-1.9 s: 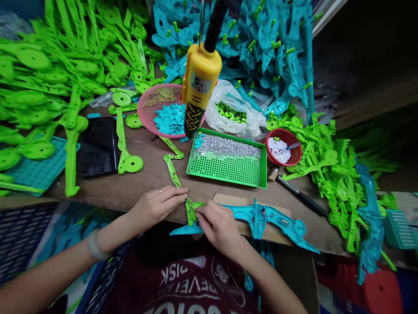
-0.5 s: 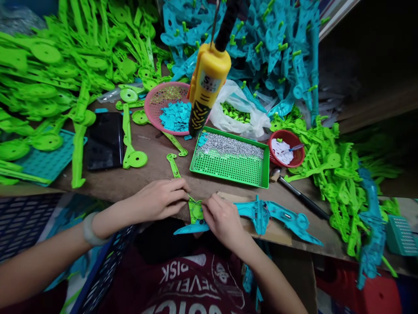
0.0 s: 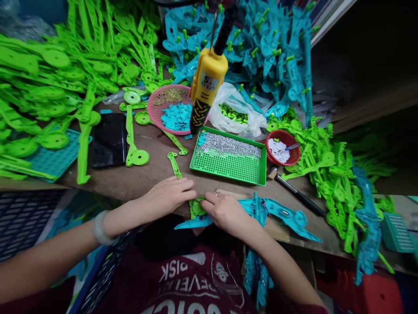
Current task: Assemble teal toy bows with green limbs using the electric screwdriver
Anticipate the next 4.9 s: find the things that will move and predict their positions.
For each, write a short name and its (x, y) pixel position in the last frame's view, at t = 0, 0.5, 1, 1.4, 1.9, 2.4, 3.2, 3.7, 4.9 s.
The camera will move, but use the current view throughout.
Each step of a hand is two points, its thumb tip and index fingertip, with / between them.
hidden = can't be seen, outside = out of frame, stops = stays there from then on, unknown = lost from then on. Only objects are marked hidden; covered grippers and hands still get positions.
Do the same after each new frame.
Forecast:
teal toy bow body: (257, 210) (257, 209) (260, 215) (258, 210) (254, 217) (256, 217) (257, 222) stops
green bow limb: (182, 184) (184, 186) (186, 182) (186, 181) (187, 186) stops
left hand: (189, 194)/(188, 197) (192, 207)/(197, 204) (200, 208)/(196, 204) (205, 204)/(198, 201) (209, 211)/(216, 206) (208, 214)/(216, 210) (209, 212)/(212, 202) (223, 220)/(227, 212) (225, 218)/(230, 215)
right hand: (206, 207)/(205, 208) (208, 205)/(207, 208) (208, 208)/(203, 207) (217, 206)/(210, 204) (226, 204)/(219, 207) (228, 209)/(220, 208) (233, 210)/(225, 210) (236, 210)/(229, 212) (244, 213)/(244, 219)

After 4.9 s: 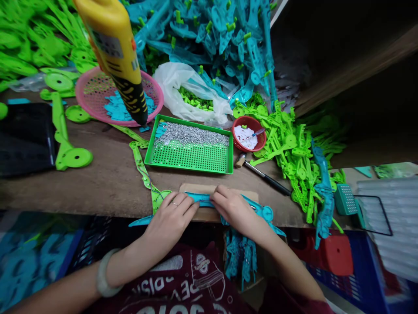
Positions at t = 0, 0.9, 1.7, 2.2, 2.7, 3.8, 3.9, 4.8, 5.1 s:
left hand: (191, 208)/(198, 204) (190, 208)/(198, 206) (191, 210)/(196, 209) (192, 213)/(198, 208) (189, 213)/(197, 211) (191, 213)/(201, 212) (190, 213)/(200, 212) (190, 210)/(200, 204) (190, 210)/(200, 203)
right hand: (212, 200)/(213, 205) (203, 205)/(201, 207) (204, 210)/(199, 203) (204, 208)/(201, 206) (204, 202)/(198, 196) (203, 200)/(201, 202) (205, 203)/(199, 203) (206, 211)/(199, 204) (210, 209)/(200, 201)

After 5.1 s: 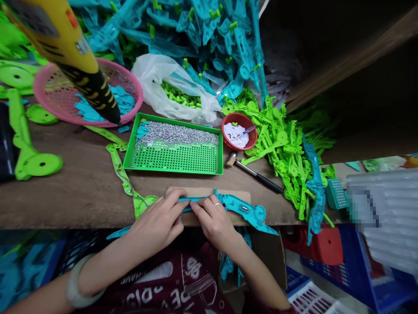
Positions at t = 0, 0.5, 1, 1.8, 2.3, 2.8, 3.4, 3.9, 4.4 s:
teal toy bow body: (216, 203) (215, 204) (213, 207) (214, 210) (213, 210) (205, 213) (207, 214) (204, 227) (189, 215)
green bow limb: (128, 187) (127, 187) (126, 188) (127, 188) (127, 188) (115, 183) (116, 184) (106, 188) (84, 186)
left hand: (177, 214)/(189, 206) (177, 213)/(189, 202) (183, 213)/(187, 204) (181, 214)/(185, 206) (176, 211)/(183, 208) (185, 213)/(182, 213) (185, 215)/(196, 213) (176, 230)/(193, 225) (160, 215)/(178, 215)
right hand: (199, 212)/(189, 204) (198, 206)/(190, 204) (204, 214)/(193, 207) (206, 208)/(201, 207) (204, 210)/(199, 205) (237, 221)/(235, 204) (226, 213)/(221, 212) (214, 223)/(201, 202) (296, 213)/(290, 213)

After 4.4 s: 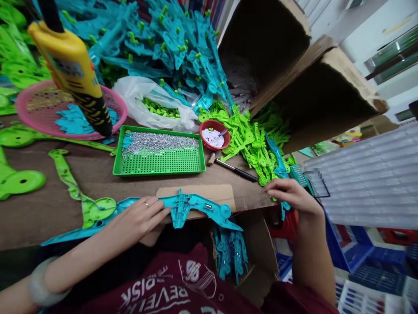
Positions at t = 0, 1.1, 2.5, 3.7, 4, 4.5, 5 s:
teal toy bow body: (180, 208) (182, 215) (185, 204) (174, 202) (172, 201) (172, 203) (174, 198)
green bow limb: (75, 193) (83, 198) (83, 199) (75, 214) (76, 215) (79, 214) (65, 195)
left hand: (153, 211)/(170, 209) (149, 224)/(171, 219) (155, 211)/(171, 208) (142, 212)/(162, 206) (142, 211)/(161, 205) (143, 211)/(164, 208) (145, 204)/(163, 201)
right hand: (263, 186)/(260, 189) (217, 208)/(218, 209) (199, 241)/(197, 210) (271, 223)/(267, 221) (271, 213)/(267, 201) (266, 209)/(261, 198) (271, 208)/(268, 193)

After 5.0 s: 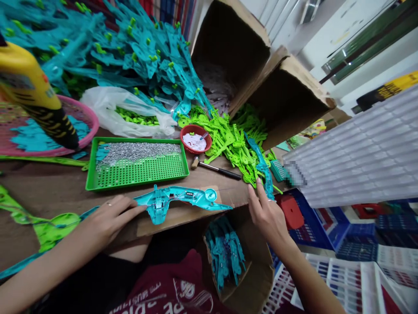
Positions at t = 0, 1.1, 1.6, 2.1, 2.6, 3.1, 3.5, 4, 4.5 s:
teal toy bow body: (157, 204) (161, 210) (166, 211) (167, 209) (167, 208) (167, 210) (168, 208) (166, 207) (165, 205)
green bow limb: (23, 217) (32, 215) (43, 210) (41, 212) (42, 210) (41, 212) (39, 212) (38, 211) (41, 206)
left hand: (125, 215)/(146, 208) (135, 215)/(152, 212) (150, 221)/(156, 219) (150, 219)/(157, 218) (149, 218)/(156, 216) (149, 218)/(155, 217) (149, 218)/(159, 213) (144, 216)/(155, 209) (125, 216)/(132, 214)
right hand: (253, 200)/(249, 186) (255, 217)/(247, 208) (186, 195)/(185, 191) (178, 201)/(176, 201) (184, 209)/(185, 207) (177, 203)/(178, 203) (180, 202)/(178, 199) (181, 199)/(178, 199) (179, 199)/(176, 199)

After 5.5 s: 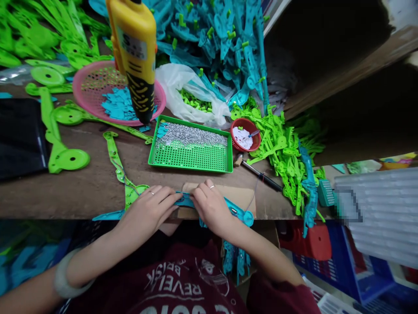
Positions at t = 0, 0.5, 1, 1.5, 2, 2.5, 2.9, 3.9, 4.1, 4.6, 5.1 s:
green bow limb: (121, 176) (121, 177) (126, 178) (125, 178) (122, 177) (120, 180) (119, 179) (127, 170) (134, 174) (124, 167) (119, 165)
left hand: (178, 204)/(182, 197) (176, 206)/(182, 199) (175, 210)/(186, 202) (178, 204)/(185, 197) (176, 206)/(186, 201) (178, 207)/(187, 205) (179, 206)/(185, 207) (228, 216)/(234, 198) (230, 229)/(234, 209) (174, 203)/(180, 197) (169, 206)/(178, 202)
right hand: (192, 197)/(192, 200) (216, 200)/(215, 193) (219, 208)/(219, 208) (222, 204)/(217, 205) (223, 201)/(220, 203) (221, 198)/(217, 201) (220, 197)/(219, 202) (265, 204)/(255, 194) (265, 202)/(257, 190) (187, 191)/(188, 193) (181, 189)/(182, 193)

